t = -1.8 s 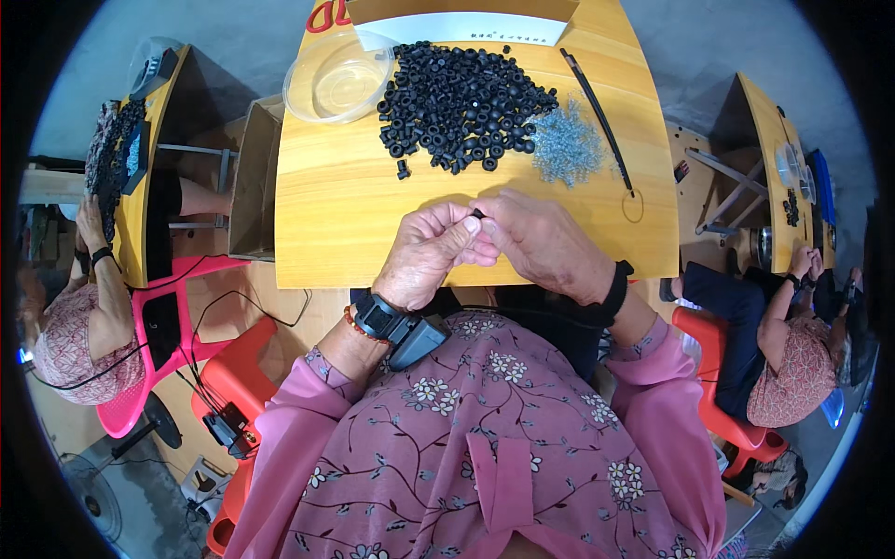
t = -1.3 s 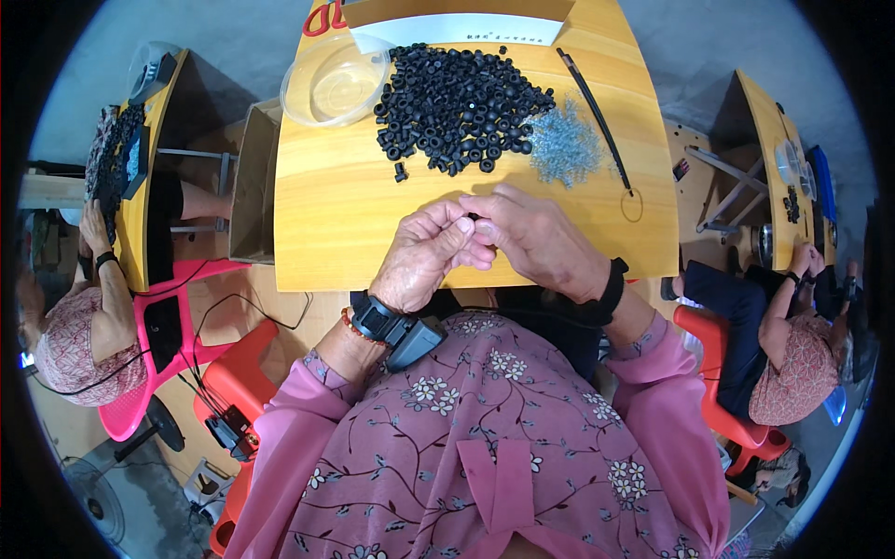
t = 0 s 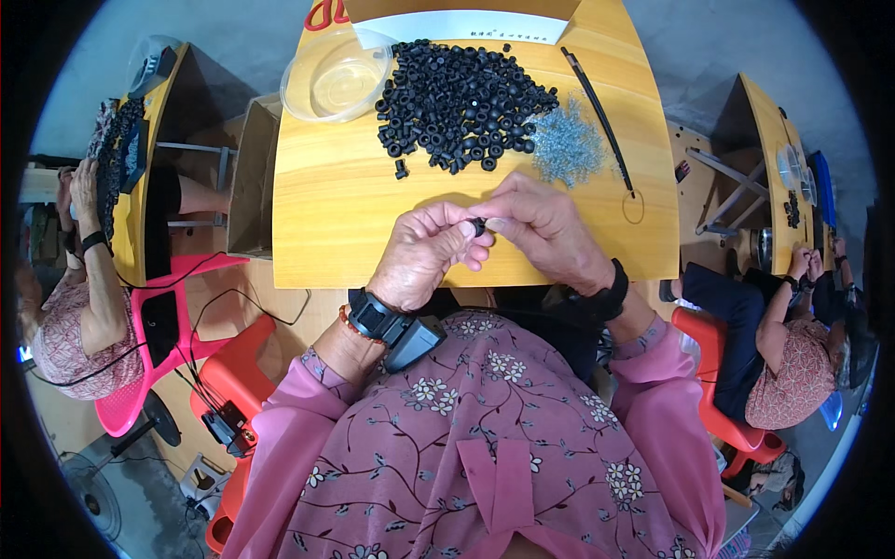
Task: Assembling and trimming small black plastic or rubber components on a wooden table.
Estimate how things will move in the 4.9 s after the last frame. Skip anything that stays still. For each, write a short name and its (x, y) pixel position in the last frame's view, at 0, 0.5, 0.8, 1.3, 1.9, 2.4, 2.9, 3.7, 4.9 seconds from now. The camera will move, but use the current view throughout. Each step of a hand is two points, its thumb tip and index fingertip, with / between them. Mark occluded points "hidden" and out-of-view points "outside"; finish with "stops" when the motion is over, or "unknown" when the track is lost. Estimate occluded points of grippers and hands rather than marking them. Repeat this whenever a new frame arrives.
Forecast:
left hand: (467, 224)/(479, 223) (465, 222)/(477, 223) (465, 220)/(478, 220) (466, 226)/(479, 227) (465, 221)/(474, 223) (452, 214)/(460, 222) (450, 209)/(459, 214) (461, 212)/(469, 218) (468, 212)/(473, 225)
right hand: (495, 222)/(473, 215) (494, 221)/(473, 207) (495, 224)/(472, 213) (498, 231)/(477, 222) (492, 228)/(471, 213) (471, 247)/(463, 204) (464, 238)/(471, 209) (475, 235)/(490, 223) (481, 236)/(498, 225)

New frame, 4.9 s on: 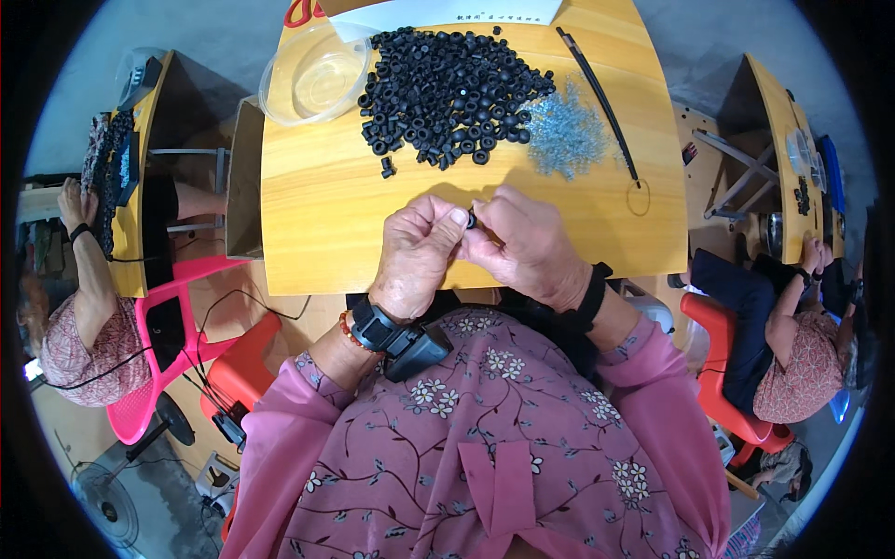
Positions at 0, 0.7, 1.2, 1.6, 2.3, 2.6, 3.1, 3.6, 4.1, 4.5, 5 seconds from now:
round black plastic cap: (470, 219) (468, 221) (465, 220) (456, 217) (422, 213) stops
small black plastic plug: hidden (474, 214) (474, 215) (481, 196) (461, 170) hidden hidden hidden hidden hidden hidden
small black plastic plug: hidden hidden hidden hidden hidden hidden (431, 169) (431, 169) (436, 170) (441, 188) (435, 210)
left hand: (459, 211)/(465, 224) (458, 209)/(470, 221) (457, 209)/(470, 219) (443, 210)/(459, 211) (401, 206)/(423, 209) (402, 207)/(424, 210) (403, 206)/(425, 209) (401, 206)/(425, 208) (400, 205)/(425, 210) (402, 206)/(428, 210) (410, 206)/(429, 210)
right hand: (473, 235)/(491, 224) (485, 222)/(484, 223) (484, 220)/(473, 217) (488, 208)/(482, 197) (475, 177)/(489, 172) (456, 169)/(448, 158) (477, 153)/(475, 148) (467, 168)/(470, 165) (450, 176)/(448, 164) (456, 195)/(448, 184) (450, 213)/(440, 202)

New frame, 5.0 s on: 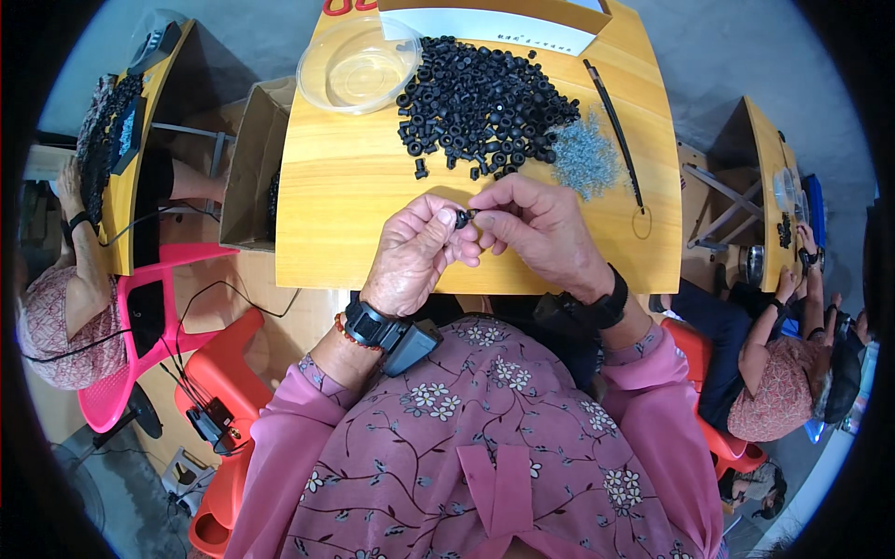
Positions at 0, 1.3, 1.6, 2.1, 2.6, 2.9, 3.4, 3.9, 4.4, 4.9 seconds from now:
left hand: (444, 208)/(461, 215) (446, 208)/(460, 216) (462, 220)/(473, 224) (452, 213)/(463, 225) stops
right hand: (484, 218)/(474, 207) (474, 216)/(468, 208) (483, 222)/(475, 214) (481, 229)/(468, 211) (471, 237)/(464, 213) (472, 238)/(468, 208) (479, 239)/(478, 214) (484, 222)/(478, 209) stops

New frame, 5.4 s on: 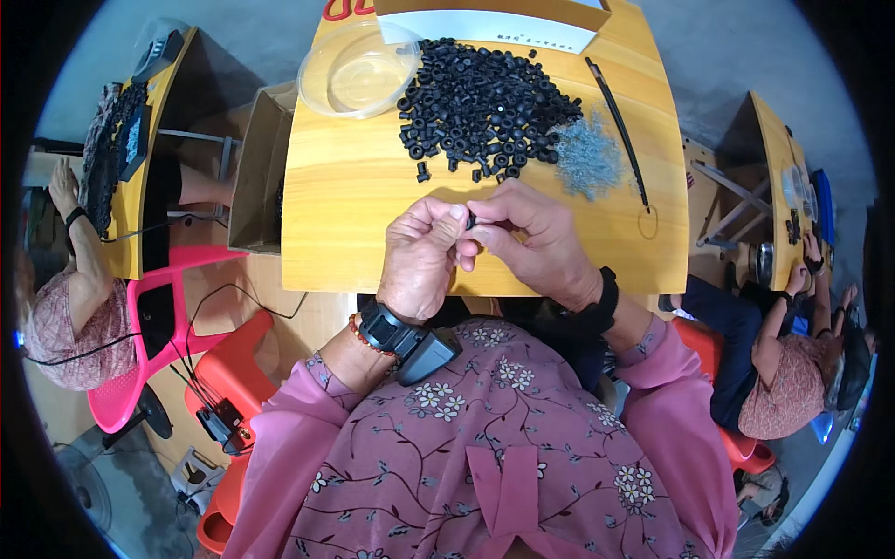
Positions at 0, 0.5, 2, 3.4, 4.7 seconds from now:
round black plastic cap: (470, 219) (469, 215) (482, 222) (470, 220) (435, 199)
left hand: (453, 207)/(461, 219) (449, 206)/(467, 211) (466, 219)/(474, 209) (473, 221)/(472, 217) (416, 198)/(438, 198)
right hand: (483, 229)/(475, 216) (474, 234)/(475, 215) (492, 224)/(483, 218) (490, 216)/(482, 234) (495, 216)/(505, 210)

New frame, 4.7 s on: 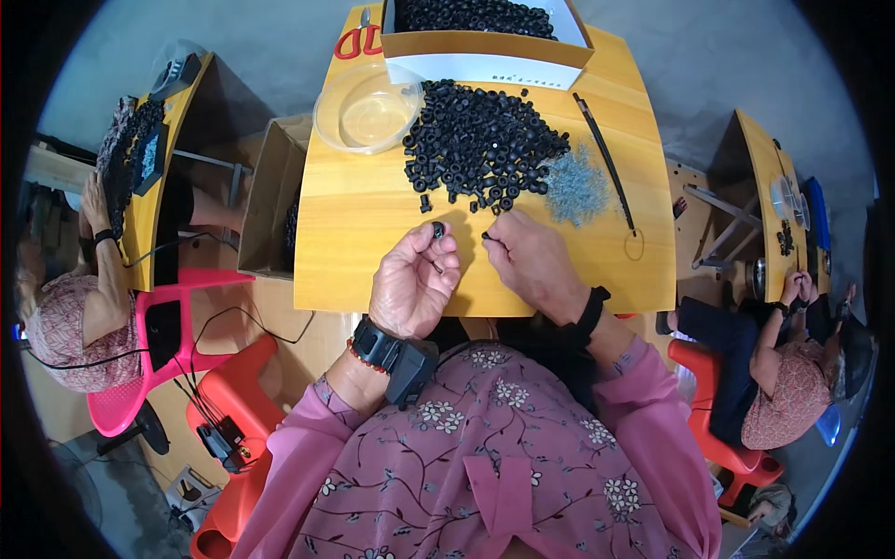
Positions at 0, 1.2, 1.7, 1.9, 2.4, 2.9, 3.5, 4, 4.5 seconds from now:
round black plastic cap: (438, 229) (463, 232) (441, 238) (432, 233) (449, 241) (463, 245) (464, 249) (473, 249) (444, 241)
red-handled scissors: (362, 32) (362, 32) (362, 32) (362, 32) (362, 32) (362, 32) (371, 31) outside (524, 222)
left hand: (420, 228)/(440, 229) (462, 237)/(464, 229) (429, 238)/(441, 235) (425, 232)/(431, 231) (456, 248)/(443, 239) (465, 252)/(458, 244) (470, 253)/(464, 246) (476, 258)/(474, 244) (447, 246)/(444, 233)
right hand: (492, 244)/(501, 240) (475, 240)/(465, 235) (498, 246)/(496, 236) (499, 239)/(499, 229) (468, 213)/(482, 201) (340, 27)/(359, 20) (371, 36)/(386, 27) outside (558, 255)/(502, 216)

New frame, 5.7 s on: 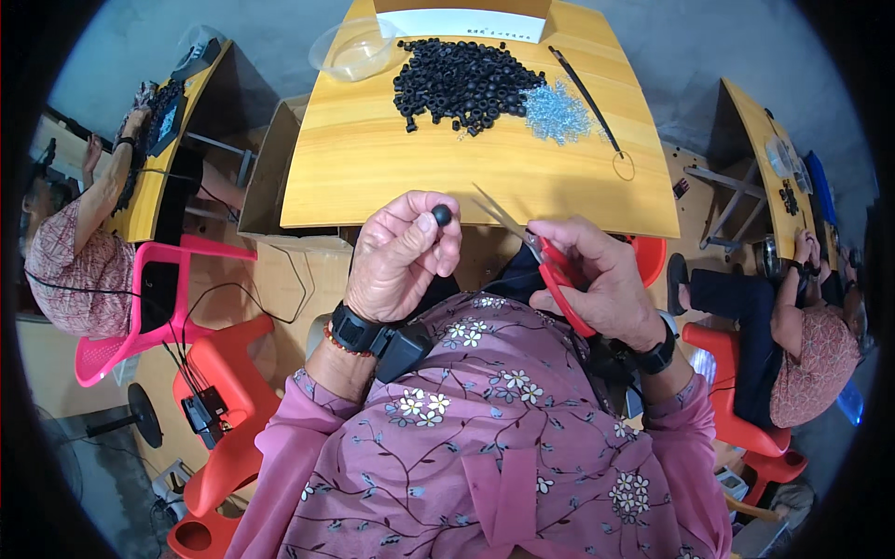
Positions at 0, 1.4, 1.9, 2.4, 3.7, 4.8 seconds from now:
round black plastic cap: (441, 215) (439, 218) (445, 219) (447, 225) (457, 232) (447, 232)
red-handled scissors: (543, 257) (530, 267) (525, 268) (529, 272) (529, 245) (526, 266)
left hand: (427, 214)/(448, 206) (419, 218)/(442, 207) (422, 217)/(444, 208) (425, 219)/(448, 215) (435, 225)/(459, 223) (427, 226)/(448, 225)
right hand: (532, 305)/(535, 228) (519, 313)/(521, 231) (521, 299)/(517, 231) (522, 293)/(517, 237) (525, 273)/(528, 219) (517, 296)/(509, 239)

